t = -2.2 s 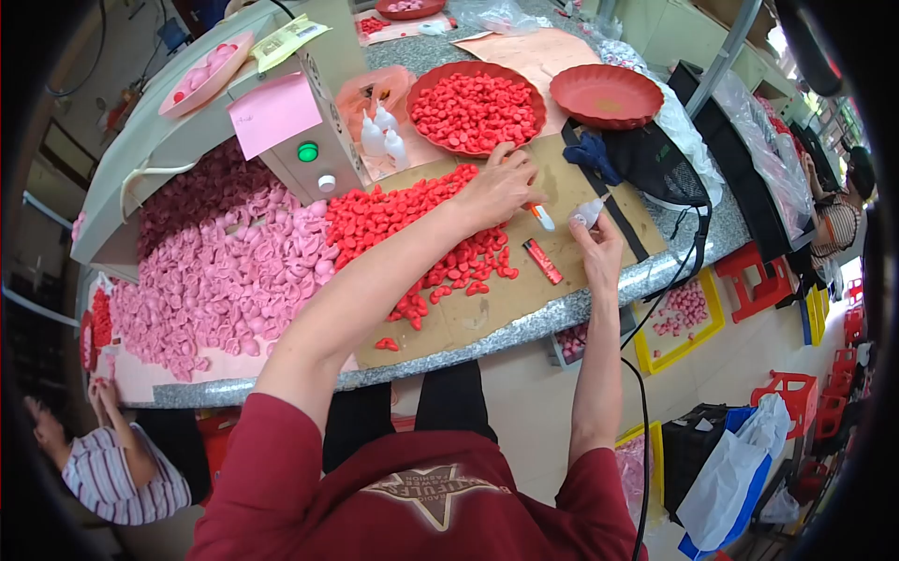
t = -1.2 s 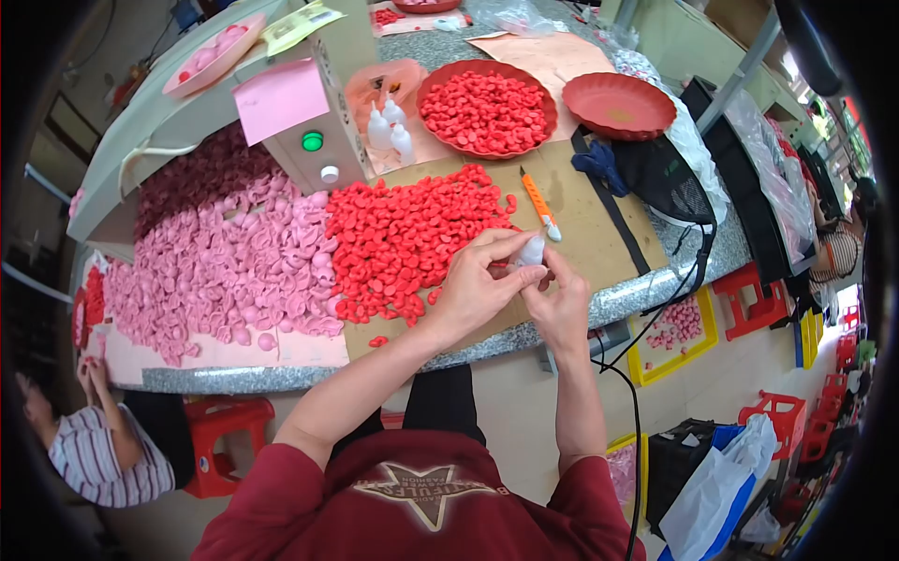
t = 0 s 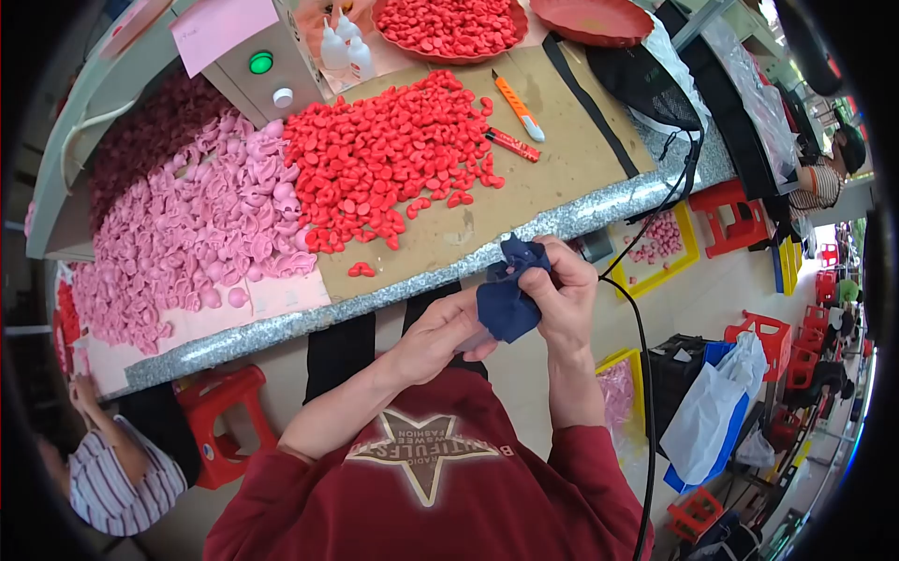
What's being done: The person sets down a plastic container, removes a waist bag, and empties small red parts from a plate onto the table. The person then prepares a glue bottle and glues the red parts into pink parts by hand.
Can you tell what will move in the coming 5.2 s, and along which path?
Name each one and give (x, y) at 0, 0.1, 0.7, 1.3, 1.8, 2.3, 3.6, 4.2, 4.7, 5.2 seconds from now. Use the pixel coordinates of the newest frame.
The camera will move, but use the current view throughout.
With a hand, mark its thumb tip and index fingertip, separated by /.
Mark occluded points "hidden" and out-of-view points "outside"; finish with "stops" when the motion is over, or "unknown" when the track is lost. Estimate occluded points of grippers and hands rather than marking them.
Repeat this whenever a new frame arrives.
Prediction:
small translucent glue bottle: (475, 341) (468, 338) (418, 321) (380, 311) (366, 301) (375, 340) (333, 371) (314, 390) (310, 371) (328, 365)
orange utility knife: (518, 107) (518, 107) (518, 107) (518, 107) (518, 107) (518, 107) (481, 91) (494, 112) stops
red lighter: (513, 144) (513, 144) (513, 144) (513, 144) (513, 144) (513, 144) hidden hidden hidden (485, 138)
dark blue cloth: (511, 292) (578, 255) (567, 190) (420, 76) (409, 72) stops
empty red scalloped plate: (591, 17) (591, 17) (591, 17) (591, 17) (591, 13) (608, 85) (583, 124) stops
small red plastic part: (361, 269) (361, 269) (361, 269) (361, 269) (361, 269) (361, 269) (361, 269) (344, 254) stops
left hand: (483, 306)/(512, 313) (471, 309)/(500, 321) (421, 299)/(454, 307) (380, 293)/(413, 292) (362, 282)/(397, 282) (375, 321)/(408, 321) (326, 354)/(359, 349) (304, 373)/(332, 364) (302, 352)/(329, 346) (322, 348)/(351, 344)
right hand: (516, 272)/(518, 263) (613, 230)/(607, 227) (582, 163)/(574, 157) (405, 44)/(406, 44) (592, 39)/(595, 19) (618, 145)/(622, 136) (457, 106)/(458, 96) (348, 266)/(354, 247) (502, 95)/(509, 104) (479, 146)/(495, 135)

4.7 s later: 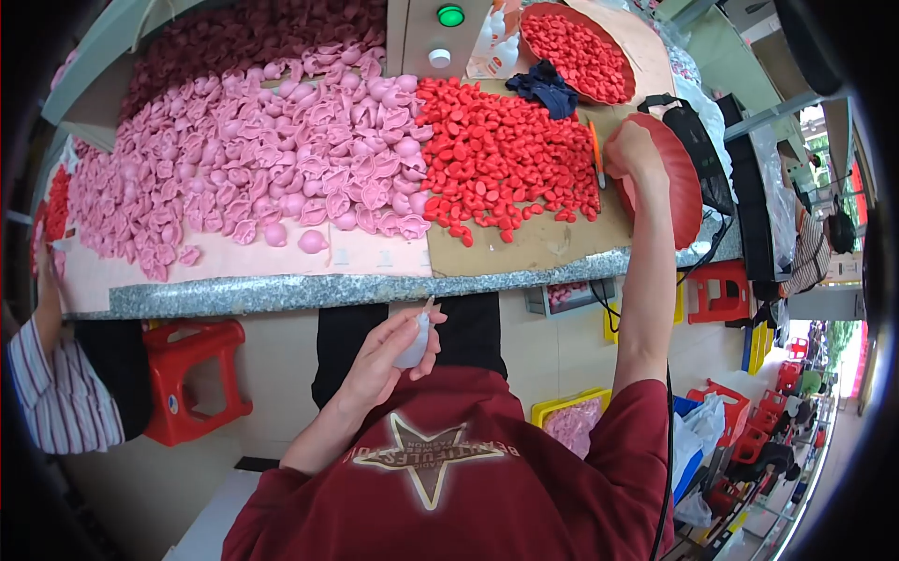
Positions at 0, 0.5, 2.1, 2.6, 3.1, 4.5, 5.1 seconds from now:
small translucent glue bottle: (412, 342) (435, 339) (517, 374) (516, 372) (515, 371) (511, 356) (511, 325)
red lighter: hidden (596, 173) (545, 347) (545, 345) (545, 341) (570, 233) (581, 229)
left hand: (410, 320)/(439, 319) (437, 320)/(462, 322) (527, 357)/(540, 365) unknown
right hand: (616, 143)/(616, 152) (595, 178)/(606, 173) (571, 330)/(543, 347) (572, 328)/(542, 346) (568, 325)/(543, 344) (588, 246)/(594, 229) (492, 348)/(501, 316)

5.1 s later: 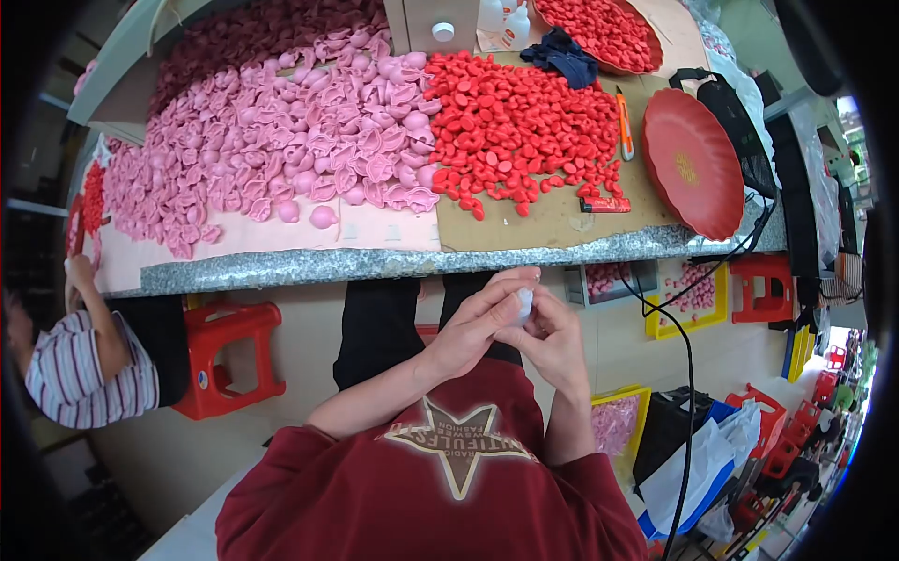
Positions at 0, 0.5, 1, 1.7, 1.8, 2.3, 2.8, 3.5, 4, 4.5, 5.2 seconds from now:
small translucent glue bottle: (520, 304) (512, 222) (526, 216) (534, 216) (537, 217) (543, 215) (537, 219) (517, 200) stops
pink plastic shell part: (323, 216) (323, 216) (323, 216) (323, 216) (323, 216) (323, 216) (323, 216) (321, 217) (364, 238) (386, 261) (395, 262)
small red plastic part: (472, 206) (472, 206) (472, 206) (472, 206) (472, 206) (472, 206) (472, 206) (472, 206) (472, 206) (472, 206) (449, 225)
left hand: (510, 298)/(535, 283) (447, 288)/(465, 273) (447, 319)/(448, 318) (429, 289)/(447, 287) (431, 293)/(446, 290) (446, 317)/(443, 313) (443, 328)/(442, 319) (324, 223)/(303, 200) (327, 230)/(366, 221) (361, 260)/(385, 237) (371, 260)/(393, 241)
right hand: (498, 329)/(512, 295) (495, 238)/(517, 218) (510, 221)/(533, 203) (518, 220)/(536, 204) (517, 219)/(536, 203) (520, 218)/(545, 204) (516, 222)/(538, 204) (500, 214)/(518, 188) (503, 210)/(519, 189) (523, 226)/(560, 197) (453, 233)/(447, 212)

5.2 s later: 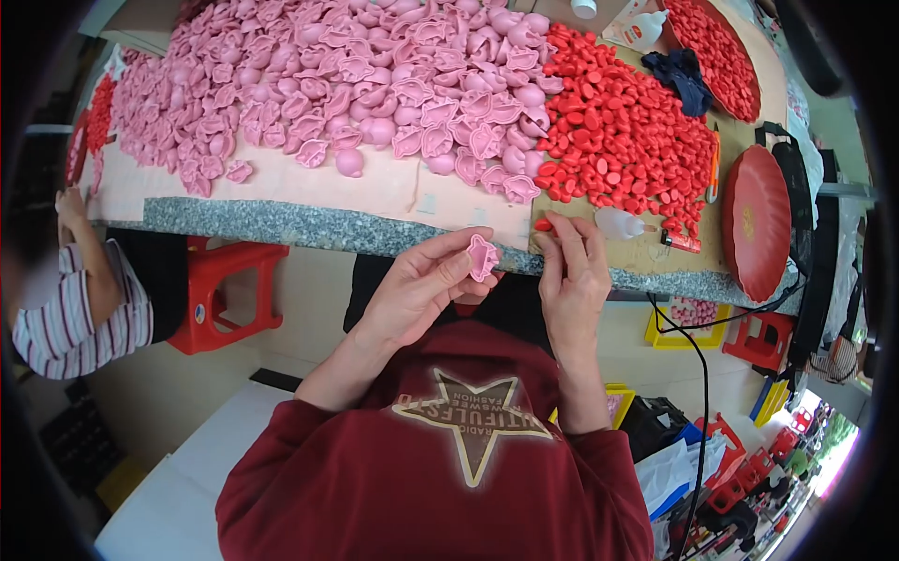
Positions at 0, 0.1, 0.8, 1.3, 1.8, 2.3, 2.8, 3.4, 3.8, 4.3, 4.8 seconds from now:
pink plastic shell part: (482, 257) (483, 259) (501, 267) (507, 269) (498, 262) (503, 267) (511, 277) (555, 227) stops
small red plastic part: (542, 224) (536, 227) (506, 296) (523, 276) (517, 275) (521, 279) (528, 293) (569, 234) stops
pink plastic shell part: hidden hidden hidden hidden hidden hidden hidden hidden (526, 199) (526, 253) (545, 272)
small red plastic part: hidden hidden hidden hidden hidden hidden hidden hidden hidden (647, 229) (569, 278)
left hand: (464, 256)/(486, 234) (464, 257)/(487, 235) (502, 284)/(510, 252) (509, 284)/(515, 248) (504, 272)/(520, 247) (512, 276)/(528, 264) (517, 282)/(533, 267) (557, 243)/(557, 210) (522, 200)/(531, 178) (525, 251)/(536, 233) (545, 286)/(552, 253)
right hand: (550, 239)/(553, 217) (544, 243)/(547, 222) (524, 291)/(517, 275) (522, 289)/(533, 253) (514, 294)/(525, 248) (523, 299)/(530, 254) (519, 312)/(535, 263) (624, 248)/(651, 231) (637, 227)/(647, 220) (639, 237)/(654, 228) (566, 289)/(581, 267)

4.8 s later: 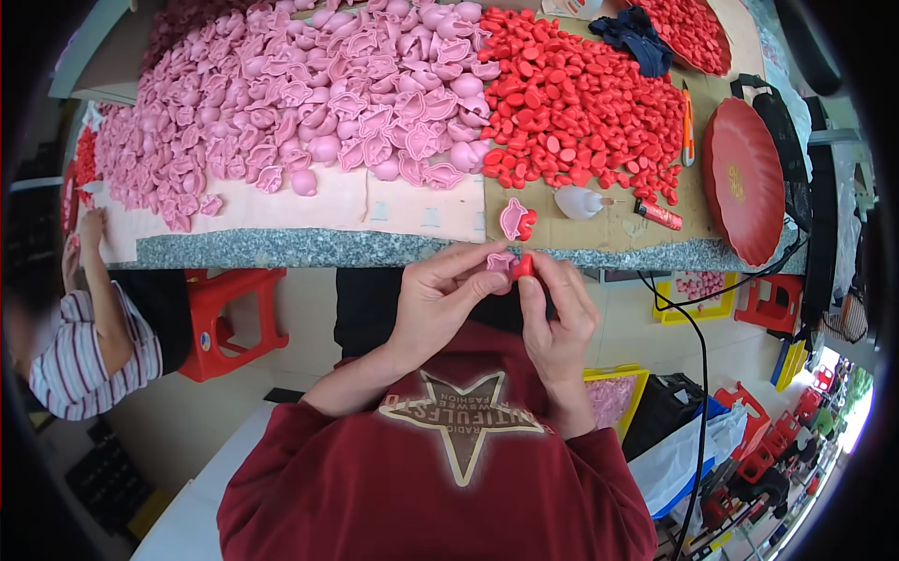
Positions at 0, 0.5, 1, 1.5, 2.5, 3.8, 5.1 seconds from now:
pink plastic shell part: (499, 264) (495, 277) (500, 285) (477, 268) (474, 208) stops
small red plastic part: (523, 266) (515, 279) (518, 285) (500, 278) (488, 218) stops
pink plastic shell part: hidden hidden hidden hidden (465, 147) (511, 271) (516, 281)
left hand: (499, 278)/(504, 243) (492, 292)/(494, 262) (495, 295)/(496, 270) (487, 279)/(489, 255) (467, 164)/(467, 130) (511, 286)/(513, 263) (508, 285)/(513, 261)
right hand: (523, 278)/(534, 254) (506, 287)/(514, 261) (503, 294)/(513, 274) (479, 297)/(500, 263) (621, 208)/(634, 196) (522, 288)/(531, 264) (523, 295)/(533, 273)

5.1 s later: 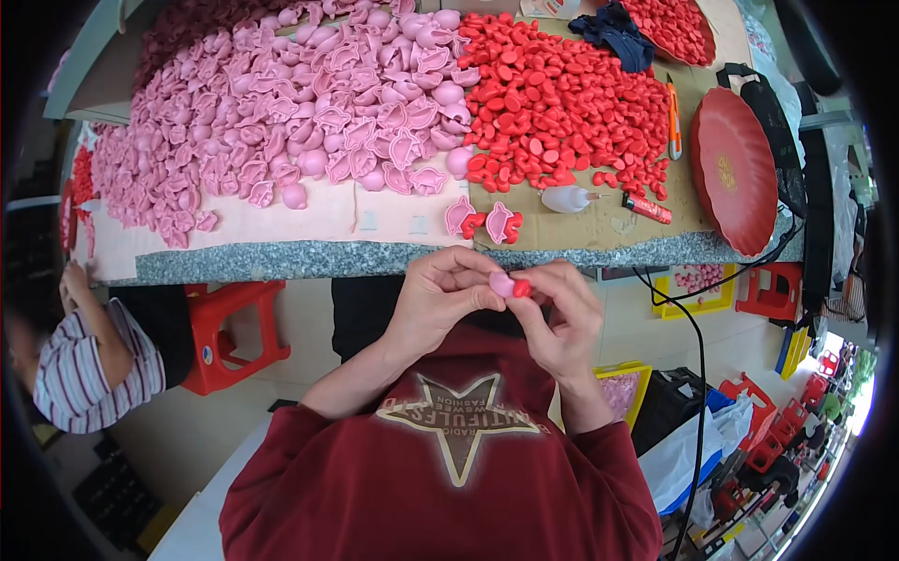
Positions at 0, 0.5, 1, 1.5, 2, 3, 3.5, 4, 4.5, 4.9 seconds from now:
pink plastic shell part: (501, 283) (499, 270) (500, 281) (543, 228) stops
small red plastic part: (521, 289) (520, 270) (521, 277) (560, 227) stops
pink plastic shell part: hidden hidden hidden (431, 183) (453, 235) (482, 278) (490, 276) (489, 271) (490, 277) (464, 258)
small red plastic part: hidden hidden hidden hidden (626, 182) (501, 286) (511, 278) (508, 276) (511, 278) (484, 270)
left hand: (496, 288)/(499, 264) (496, 283)/(501, 252) (494, 289)/(500, 264) (430, 191)/(426, 170) (451, 232)/(457, 204) (491, 294)/(498, 261) (487, 290)/(495, 260) (483, 283)/(493, 260) (482, 285)/(490, 264) (471, 271)/(482, 245)
right hand: (511, 297)/(519, 275) (512, 287)/(520, 253) (510, 286)/(516, 263) (563, 239)/(574, 225) (616, 203)/(634, 187) (499, 303)/(506, 267) (498, 289)/(512, 264) (496, 282)/(510, 265) (494, 276)/(503, 260) (466, 297)/(489, 242)

